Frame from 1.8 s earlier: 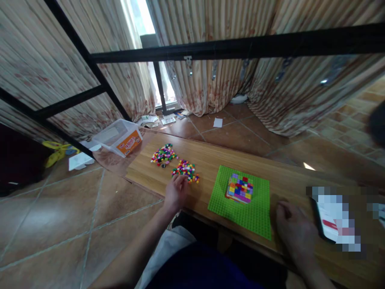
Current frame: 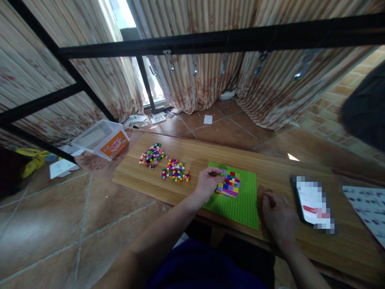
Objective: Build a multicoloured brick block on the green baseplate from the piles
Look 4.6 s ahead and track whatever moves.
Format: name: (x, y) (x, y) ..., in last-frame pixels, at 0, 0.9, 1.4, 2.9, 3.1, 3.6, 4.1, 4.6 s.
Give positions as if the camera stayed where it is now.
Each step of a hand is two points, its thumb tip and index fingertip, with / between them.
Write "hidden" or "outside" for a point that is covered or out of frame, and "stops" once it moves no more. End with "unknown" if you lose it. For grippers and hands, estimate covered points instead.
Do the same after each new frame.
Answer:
small yellow brick: hidden (187, 179) (187, 175) (218, 178) (218, 175) (220, 175) (221, 175) hidden
left hand: (225, 179)/(222, 174) (180, 185)/(183, 184) (186, 180)/(188, 181) (217, 180)/(222, 179) (218, 175)/(221, 176) (222, 175)/(223, 175) (222, 175)/(222, 175) (199, 183)/(202, 181)

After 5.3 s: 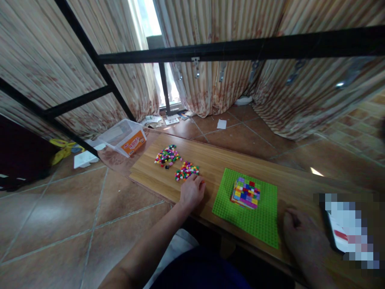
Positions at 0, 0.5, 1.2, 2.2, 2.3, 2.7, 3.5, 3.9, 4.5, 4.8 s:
small orange brick: hidden (200, 178) (243, 189) (242, 188) (241, 187) (240, 188) hidden hidden hidden hidden
left hand: (203, 183)/(204, 184) (201, 183)/(203, 187) (242, 191)/(245, 194) (243, 192)/(241, 185) (243, 192)/(239, 184) (245, 192)/(237, 184) (213, 194)/(214, 192) (194, 187)/(198, 186) (198, 182)/(200, 184) (209, 184)/(210, 185)

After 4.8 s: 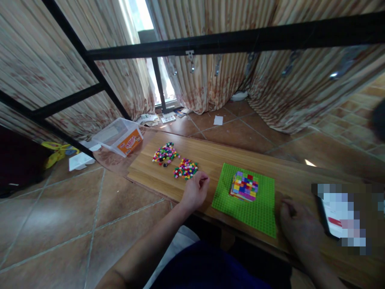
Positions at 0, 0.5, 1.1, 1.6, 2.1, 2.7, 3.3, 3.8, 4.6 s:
small red brick: (206, 179) (234, 182) (239, 181) (240, 182) (239, 181) (239, 182) hidden hidden hidden
small purple brick: hidden hidden hidden hidden hidden hidden hidden (199, 176) (219, 180)
left hand: (208, 180)/(210, 181) (233, 184)/(237, 185) (238, 182)/(243, 186) (238, 184)/(243, 186) (240, 183)/(240, 182) (244, 183)/(237, 183) (201, 185)/(201, 187) (202, 178)/(200, 178) (223, 184)/(220, 183)

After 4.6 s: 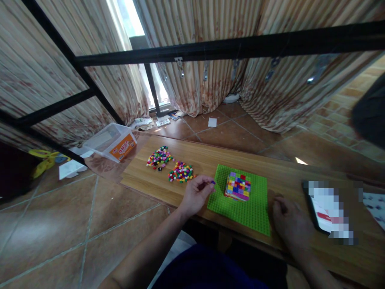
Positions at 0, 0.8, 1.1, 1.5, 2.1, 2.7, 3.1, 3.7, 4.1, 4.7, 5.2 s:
small purple brick: (212, 182) (231, 184) (231, 183) (231, 181) hidden hidden hidden hidden hidden hidden hidden
left hand: (216, 186)/(214, 185) (231, 184)/(233, 185) (234, 184)/(231, 184) (235, 183)/(229, 182) (228, 179)/(225, 180) (187, 180)/(189, 179) (189, 177)/(190, 174) (190, 176)/(191, 176) (190, 175)/(193, 176) (225, 188)/(230, 188) (222, 185)/(225, 184)

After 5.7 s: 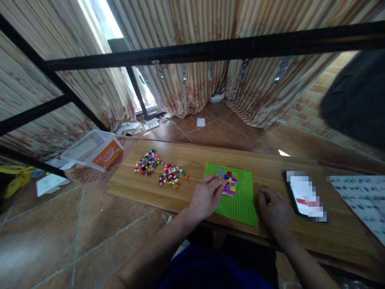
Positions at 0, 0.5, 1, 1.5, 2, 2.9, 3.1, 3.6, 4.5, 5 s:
small pink brick: (226, 183) (230, 183) (234, 184) (225, 183) hidden hidden hidden hidden hidden hidden
left hand: (223, 186)/(229, 186) (233, 189)/(235, 188) (233, 190)/(234, 189) (222, 188)/(227, 183) (228, 198)/(230, 188) (230, 202)/(236, 188) stops
right hand: (262, 193)/(260, 192) (262, 193)/(259, 192) (262, 193)/(259, 192) (262, 193)/(259, 192) (238, 189)/(238, 190) (237, 189)/(236, 192) (236, 188)/(237, 193) (235, 188)/(235, 191) (234, 185)/(235, 189) (235, 185)/(236, 190)

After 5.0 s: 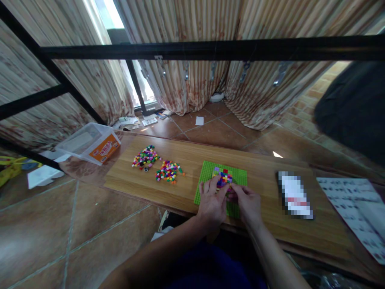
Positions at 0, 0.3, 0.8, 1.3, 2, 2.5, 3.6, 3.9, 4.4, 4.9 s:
left hand: (226, 198)/(229, 185) (226, 199)/(229, 185) (224, 200)/(229, 185) (224, 200)/(229, 186) (223, 200)/(228, 186) (190, 186)/(195, 178) (225, 186)/(228, 187) (227, 185)/(229, 183) (225, 186)/(227, 181) (223, 189)/(228, 184)
right hand: (230, 182)/(231, 188) (230, 181)/(231, 188) (229, 183)/(231, 187) (229, 182)/(231, 186) (228, 182)/(230, 187) (256, 190)/(252, 196) stops

